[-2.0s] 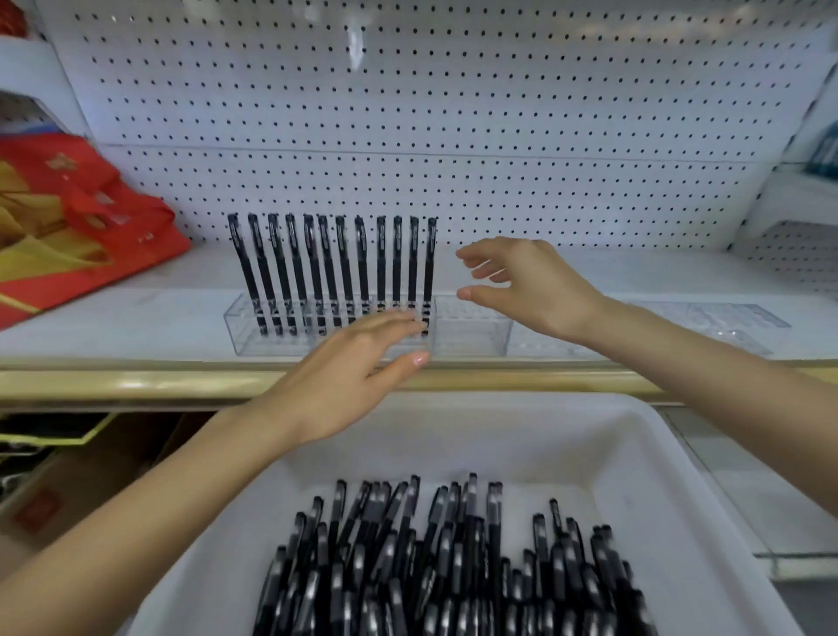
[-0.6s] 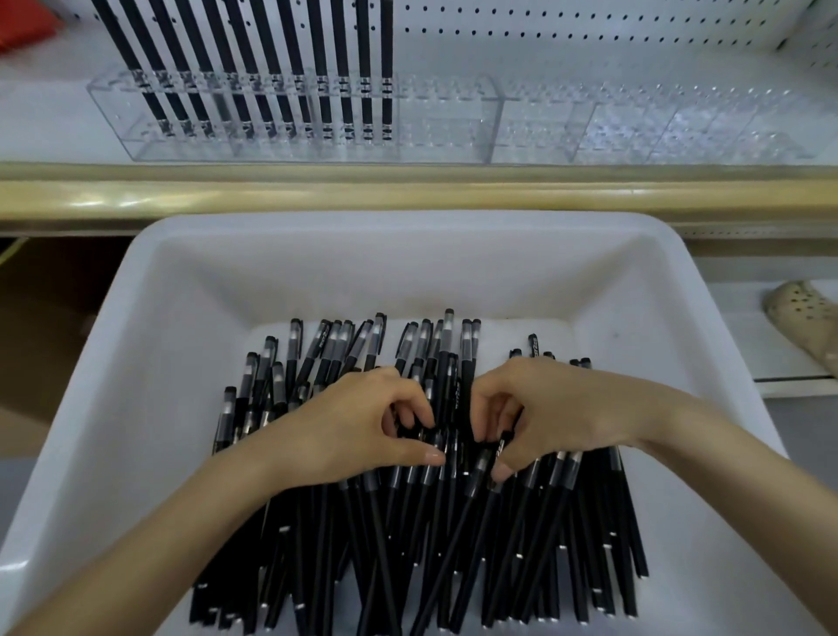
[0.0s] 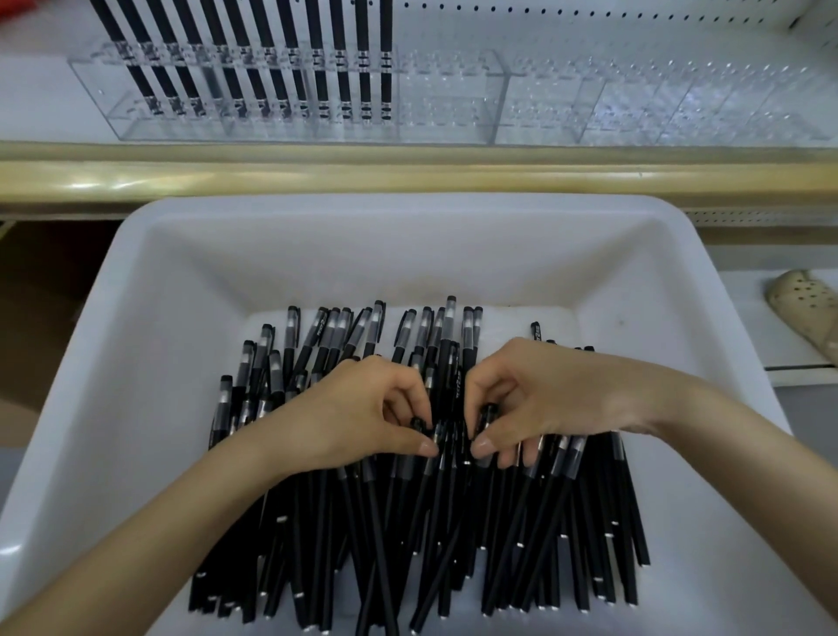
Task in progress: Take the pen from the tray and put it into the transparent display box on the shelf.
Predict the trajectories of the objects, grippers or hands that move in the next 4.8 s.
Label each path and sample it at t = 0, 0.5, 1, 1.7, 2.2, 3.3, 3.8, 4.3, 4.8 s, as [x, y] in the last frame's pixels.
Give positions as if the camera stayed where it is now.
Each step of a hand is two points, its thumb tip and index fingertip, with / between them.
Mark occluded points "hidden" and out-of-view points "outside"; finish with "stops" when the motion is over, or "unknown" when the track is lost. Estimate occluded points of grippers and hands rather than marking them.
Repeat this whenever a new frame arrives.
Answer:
black capped pen: [475, 488] [479, 399] [508, 161] outside outside outside stops
black capped pen: [419, 496] [404, 406] [354, 214] [320, 44] [297, 64] [362, 26] [427, 26] outside outside
left hand: [444, 452]/[437, 426] [423, 357]/[415, 336] [308, 93]/[325, 87] outside/[298, 1] outside outside outside [410, 51]/[403, 27] [402, 65]/[394, 37]
right hand: [467, 453]/[468, 445] [477, 379]/[470, 370] [553, 61]/[482, 73] outside outside [380, 24]/[389, 43] outside outside outside

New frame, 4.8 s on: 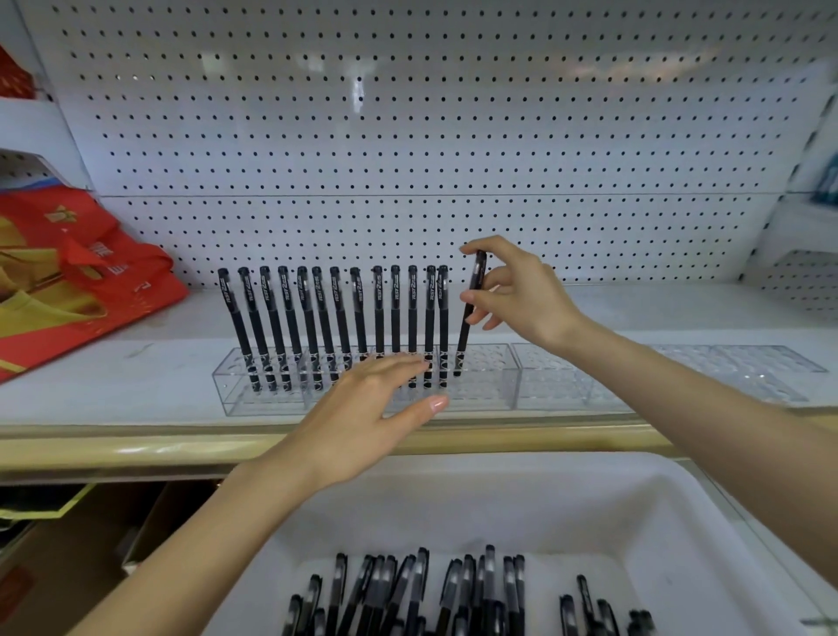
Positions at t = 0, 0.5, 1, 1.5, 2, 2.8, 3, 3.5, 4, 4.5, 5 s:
left hand: [446, 398]/[436, 353] [444, 399]/[436, 353] [444, 399]/[437, 352] [445, 399]/[438, 351] [447, 400]/[438, 355] outside/[469, 542] outside/[470, 618] outside outside outside outside
right hand: [464, 292]/[459, 252] [444, 311]/[445, 275] [432, 274]/[444, 273] [442, 272]/[445, 276] [447, 270]/[444, 267] [520, 622]/[492, 527] outside/[514, 607] outside outside outside outside

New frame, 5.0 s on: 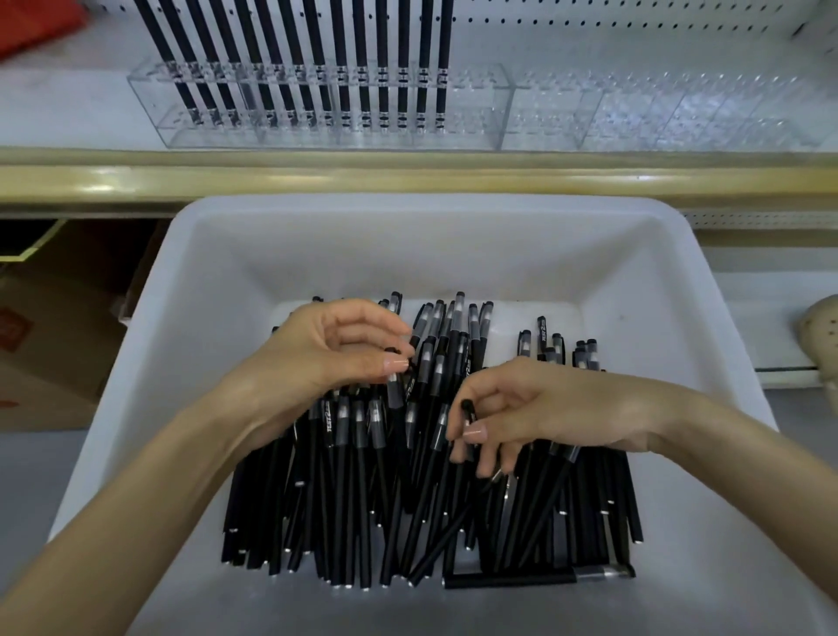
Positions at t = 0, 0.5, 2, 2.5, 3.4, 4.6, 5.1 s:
black capped pen: [471, 472] [482, 410] [474, 58] [467, 60] stops
black capped pen: [399, 439] [406, 422] [354, 143] [373, 193] [437, 129] outside [490, 46]
left hand: [418, 374]/[418, 335] [418, 364]/[424, 351] [342, 34]/[326, 26] [370, 94]/[356, 85] outside [442, 77]/[428, 52] [437, 80]/[428, 57]
right hand: [465, 434]/[452, 440] [477, 360]/[462, 349] outside outside [451, 74]/[435, 101] outside [477, 19]/[508, 3]

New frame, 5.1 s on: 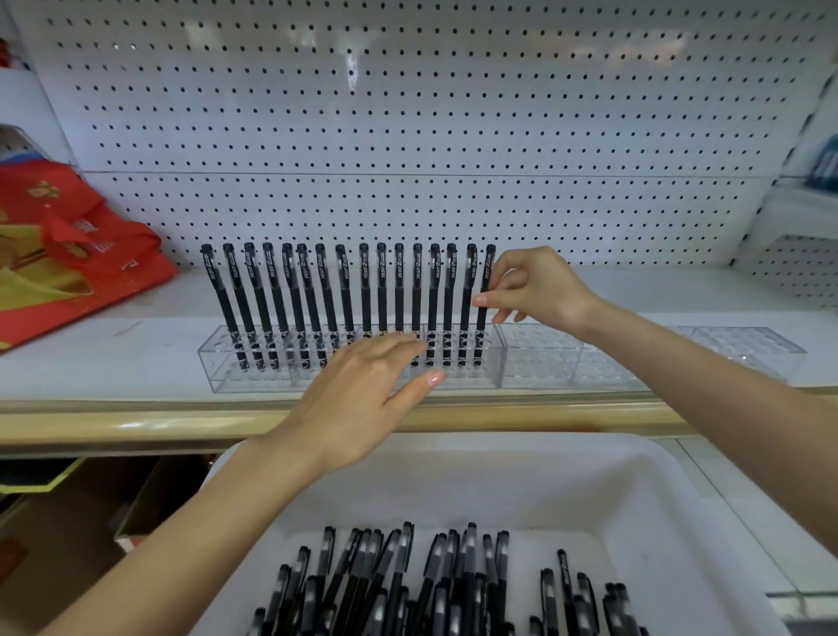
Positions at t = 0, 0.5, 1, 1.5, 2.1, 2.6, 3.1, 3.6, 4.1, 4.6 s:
black capped pen: hidden hidden hidden hidden hidden hidden outside outside outside [526, 597]
black capped pen: hidden hidden hidden hidden hidden outside outside outside outside [398, 548]
left hand: [441, 374]/[434, 332] [441, 368]/[435, 335] [458, 403]/[447, 354] [457, 616]/[448, 539] outside outside outside outside outside [402, 488]/[403, 476]
right hand: [472, 302]/[494, 294] [478, 308]/[489, 300] [500, 371]/[498, 319] outside/[471, 540] outside outside outside outside outside [542, 537]/[515, 504]

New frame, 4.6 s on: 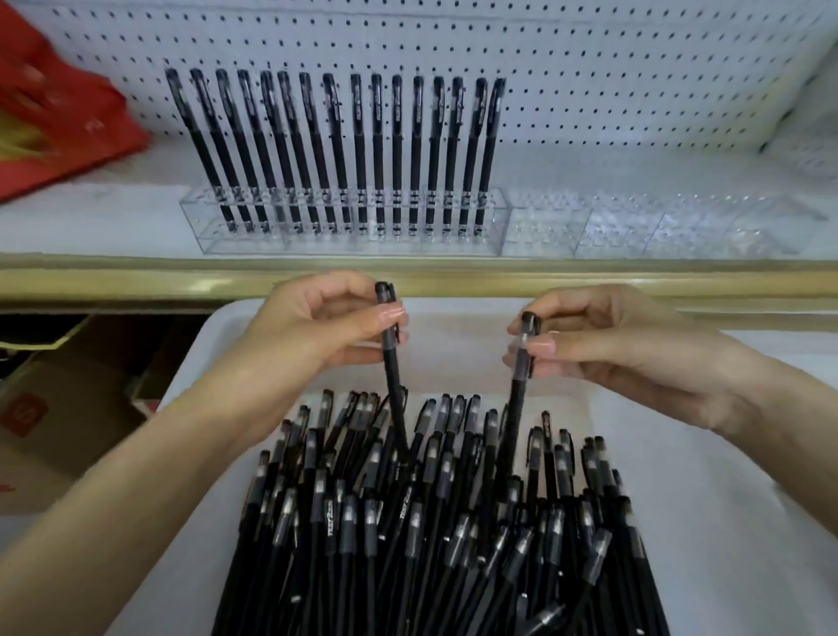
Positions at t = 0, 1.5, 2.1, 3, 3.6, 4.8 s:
black capped pen: [516, 400] [539, 152] [534, 157] [522, 173] stops
black capped pen: [394, 372] [423, 256] [419, 262] [421, 265] [466, 224] [610, 98]
left hand: [398, 317]/[400, 312] [465, 180]/[435, 200] [457, 188]/[432, 209] [455, 185]/[435, 208] [486, 121]/[484, 156] [544, 201]/[532, 174]
right hand: [534, 362]/[510, 339] [554, 102]/[572, 91] [550, 104]/[564, 93] [517, 133]/[536, 115] [564, 106]/[573, 93] [635, 48]/[642, 54]

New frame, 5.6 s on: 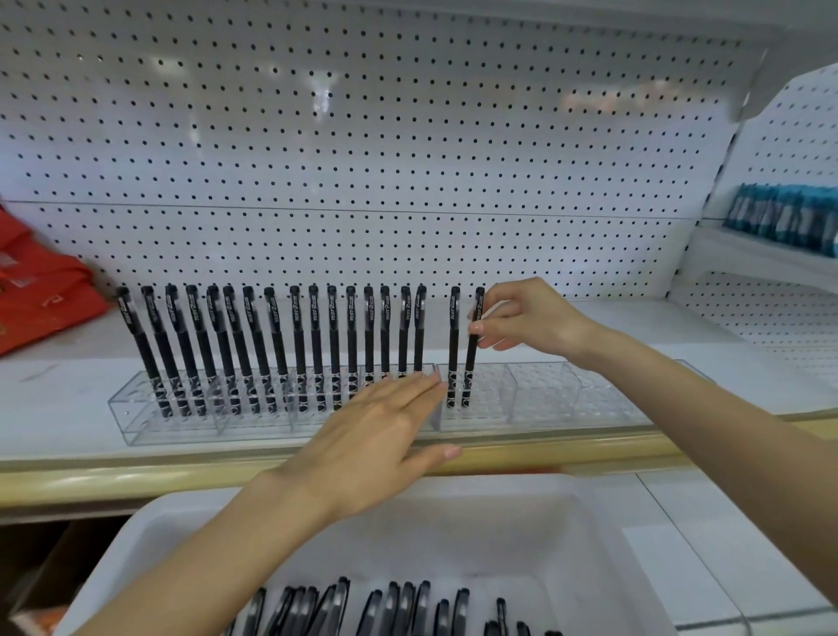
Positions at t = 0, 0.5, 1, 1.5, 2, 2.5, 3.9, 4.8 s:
left hand: [464, 442]/[458, 361] [470, 457]/[452, 369] outside/[413, 496] outside/[374, 614] outside outside outside/[393, 625] outside
right hand: [470, 328]/[477, 325] [472, 347]/[483, 306] [446, 569]/[453, 456] outside/[423, 578] outside/[415, 619] outside outside outside

